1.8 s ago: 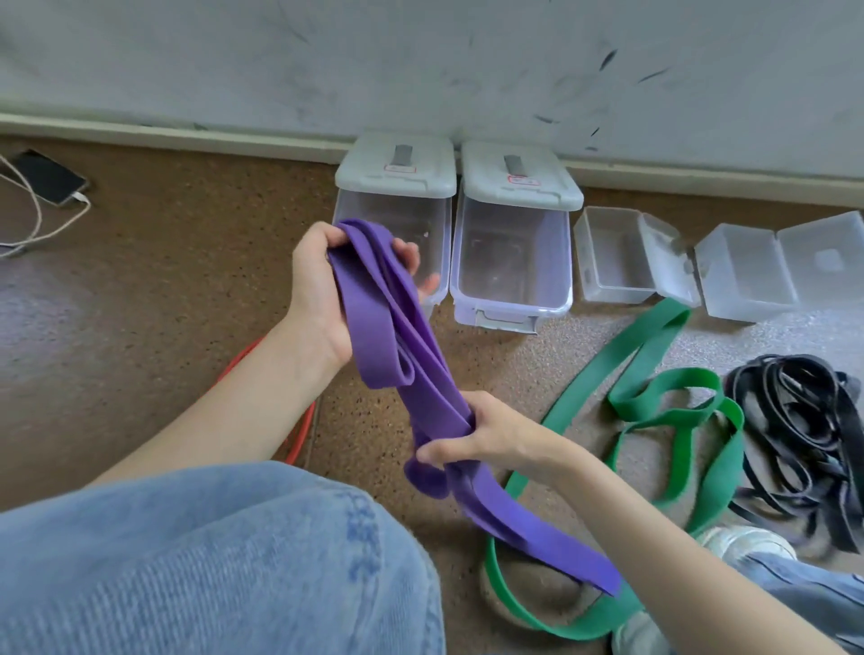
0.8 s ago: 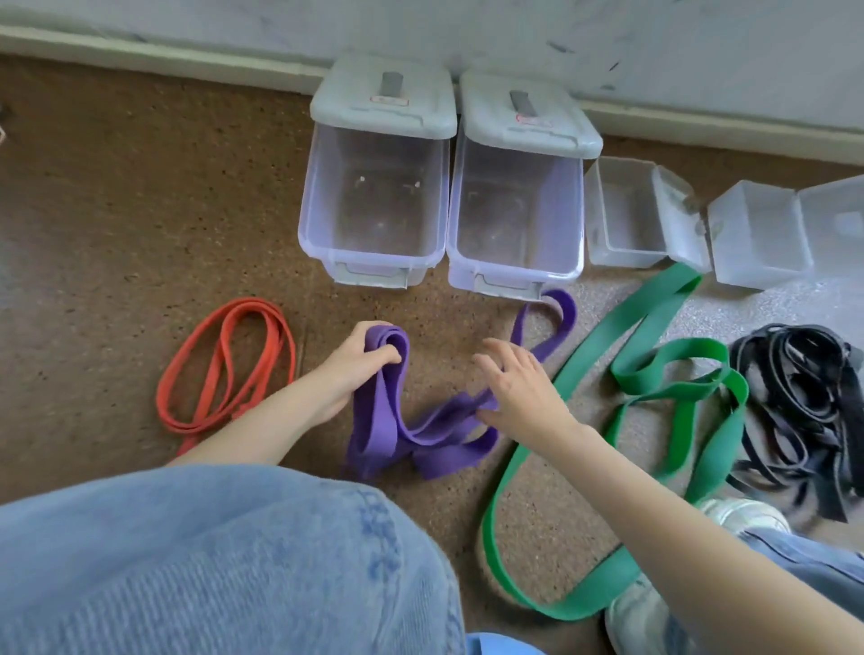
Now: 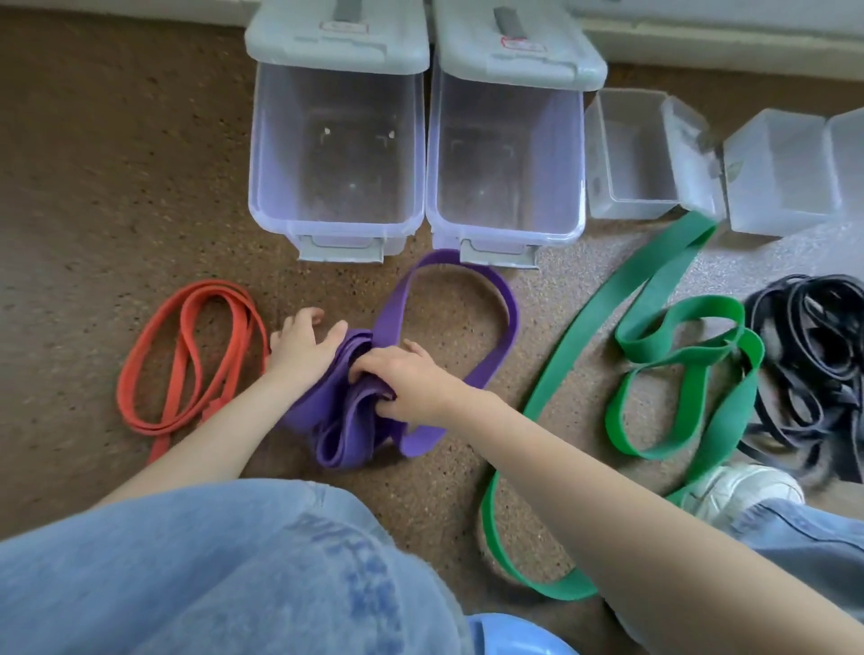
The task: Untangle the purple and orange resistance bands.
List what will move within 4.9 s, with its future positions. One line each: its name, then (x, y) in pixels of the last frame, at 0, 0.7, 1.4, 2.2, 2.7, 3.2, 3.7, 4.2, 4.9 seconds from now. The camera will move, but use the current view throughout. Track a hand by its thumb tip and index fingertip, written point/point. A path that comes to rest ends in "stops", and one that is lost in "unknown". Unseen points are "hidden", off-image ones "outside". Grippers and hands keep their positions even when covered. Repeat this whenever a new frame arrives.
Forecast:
purple resistance band: (362, 392) (373, 377) (384, 383) (397, 388) stops
green resistance band: (655, 358) (655, 358) (655, 358) (655, 358) (660, 364) (659, 380) (643, 397) (625, 440) (589, 436)
left hand: (343, 317)/(321, 309) (358, 381)/(334, 344) (393, 360)/(332, 293) (413, 349)/(423, 313) (527, 383)/(516, 359) (684, 433)/(627, 369) (581, 417)/(622, 387) (592, 327)/(585, 309) (585, 366)/(568, 325)
right hand: (376, 399)/(348, 369) (463, 350)/(497, 305) (447, 378)/(461, 312) (479, 376)/(463, 366) (516, 402)/(518, 386) (687, 318)/(737, 322) (623, 354)/(629, 331) (606, 408)/(598, 402) (606, 400)/(606, 374)

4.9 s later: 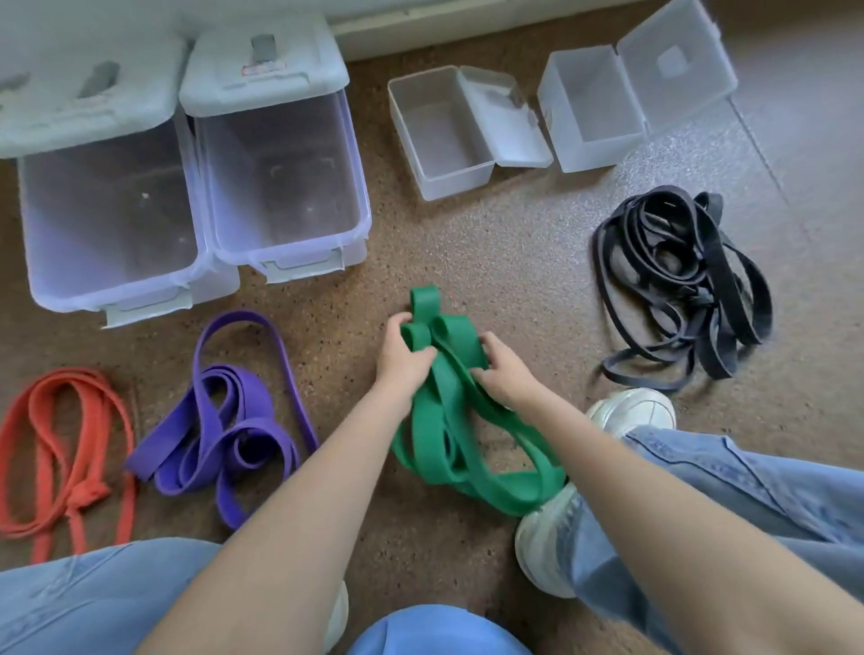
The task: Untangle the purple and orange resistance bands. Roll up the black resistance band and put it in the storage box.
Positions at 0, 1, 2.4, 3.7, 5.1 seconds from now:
green resistance band: (456, 412) (406, 386) stops
wide black resistance band: (699, 277) (685, 271) (602, 269) (322, 140) (376, 147)
left hand: (434, 346)/(414, 312) (529, 322)/(528, 283) (657, 280)/(643, 155) (152, 98)/(45, 94) (348, 306)/(225, 313)
right hand: (468, 372)/(469, 346) (619, 292)/(628, 276) (626, 237)/(638, 223) unknown

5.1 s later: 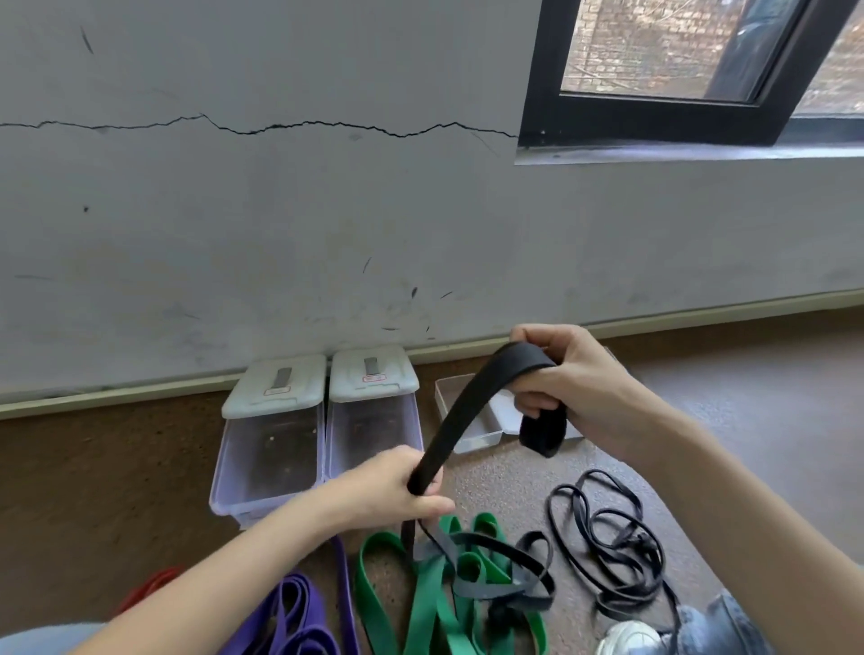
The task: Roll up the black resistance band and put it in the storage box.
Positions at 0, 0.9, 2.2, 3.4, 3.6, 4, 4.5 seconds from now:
wide black resistance band: (445, 435) (496, 265) (458, 410) (451, 483) (454, 530) (428, 486) (455, 440)
left hand: (453, 502)/(424, 499) (428, 373)/(415, 395) (448, 423)/(429, 432) (411, 431)/(425, 445) (433, 455)/(434, 467) (434, 476)/(425, 476) (440, 442)/(441, 439)
right hand: (498, 388)/(519, 379) (510, 374)/(527, 381) (453, 438)/(463, 446) (445, 509)/(432, 465) (426, 467)/(418, 426) (437, 472)/(430, 473) (438, 444)/(433, 448)

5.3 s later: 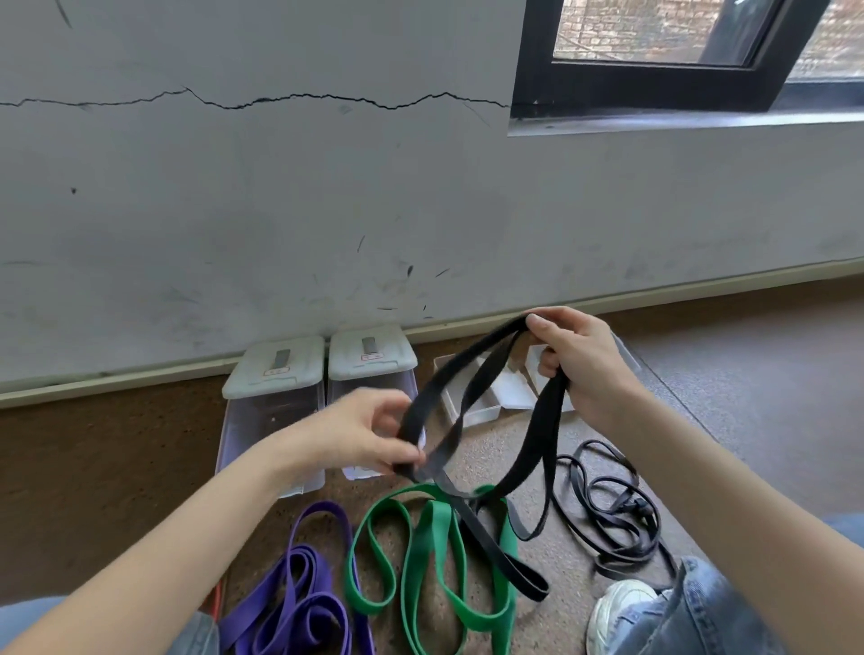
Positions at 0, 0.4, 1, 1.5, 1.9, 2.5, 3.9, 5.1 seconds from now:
wide black resistance band: (493, 405) (495, 464) (512, 446) (516, 468) (504, 468) (484, 457) (440, 371) (446, 394)
left hand: (416, 449)/(428, 426) (416, 455)/(404, 381) (416, 353)/(409, 366) (440, 346)/(437, 363) (456, 369)/(445, 385) (455, 387)/(466, 394) (420, 344)/(436, 343) (437, 421)/(442, 393)
right hand: (528, 318)/(520, 318) (476, 355)/(464, 351) (512, 370)/(504, 356) (469, 364)/(445, 329) (438, 404)/(461, 383) (448, 359)/(442, 350) (432, 380)/(458, 370) (448, 398)/(429, 371)

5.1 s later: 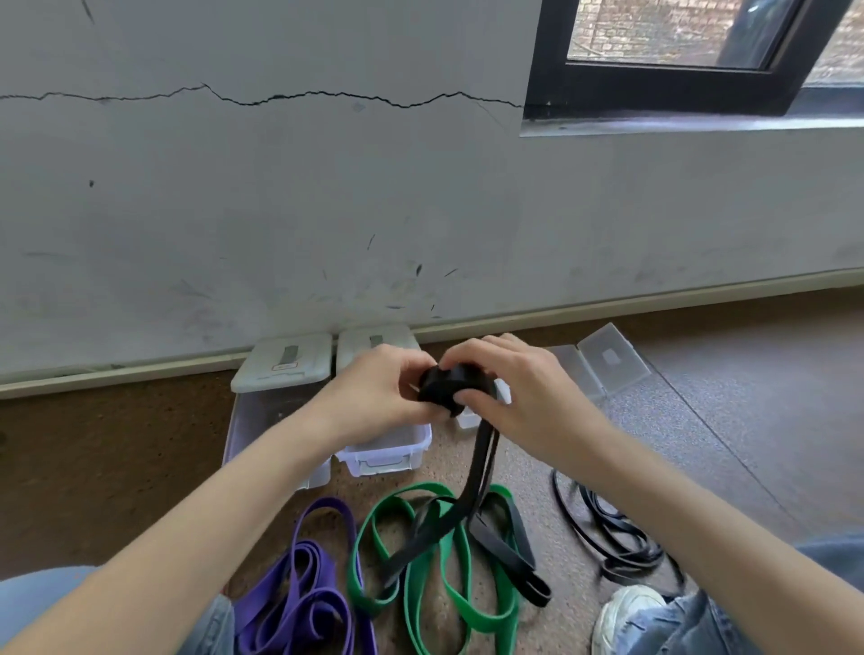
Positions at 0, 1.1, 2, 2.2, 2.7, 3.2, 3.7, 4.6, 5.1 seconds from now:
wide black resistance band: (456, 389) (445, 326) (444, 321) (459, 353) (448, 314) (454, 344) (447, 328) (429, 282) (457, 365)
left hand: (447, 416)/(453, 389) (442, 346)/(442, 330) (434, 335)/(435, 318) (456, 382)/(452, 353) (431, 335)/(435, 313) (438, 358)/(446, 331) (450, 372)/(453, 334) (424, 316)/(436, 293) (457, 389)/(467, 350)
right hand: (459, 393)/(440, 365) (470, 345)/(489, 316) (467, 339)/(490, 319) (474, 358)/(476, 328) (469, 338)/(493, 315) (483, 344)/(490, 291) (484, 341)/(484, 301) (480, 340)/(496, 302) (479, 342)/(451, 315)

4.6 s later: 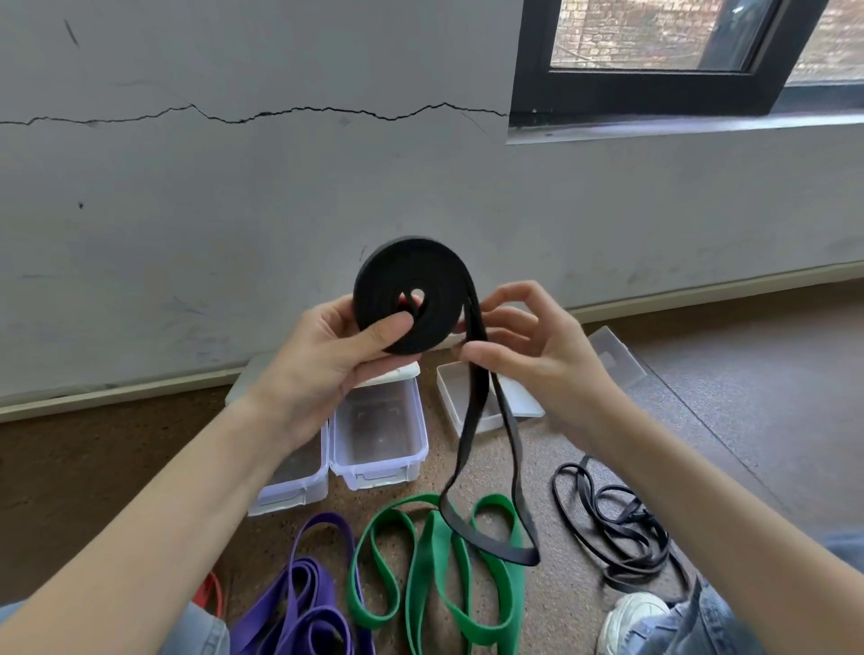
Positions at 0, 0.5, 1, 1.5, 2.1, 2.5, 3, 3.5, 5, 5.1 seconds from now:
wide black resistance band: (410, 296) (442, 377) (427, 323) (431, 338) (454, 401) (445, 409) (411, 322) (443, 382) (429, 418) (415, 409)
left hand: (406, 330)/(419, 306) (443, 401)/(453, 361) (416, 350)/(424, 316) (417, 370)/(425, 327) (435, 399)/(449, 379) (428, 396)/(440, 378) (388, 328)/(398, 307) (422, 388)/(437, 380) (420, 395)/(430, 393) (405, 387)/(417, 390)
right hand: (463, 352)/(479, 313) (464, 353)/(433, 328) (462, 344)/(480, 318) (468, 337)/(472, 294) (466, 382)/(452, 356) (462, 383)/(450, 358) (455, 361)/(472, 334) (476, 364)/(471, 335) (464, 375)/(458, 369) (430, 413)/(443, 365)

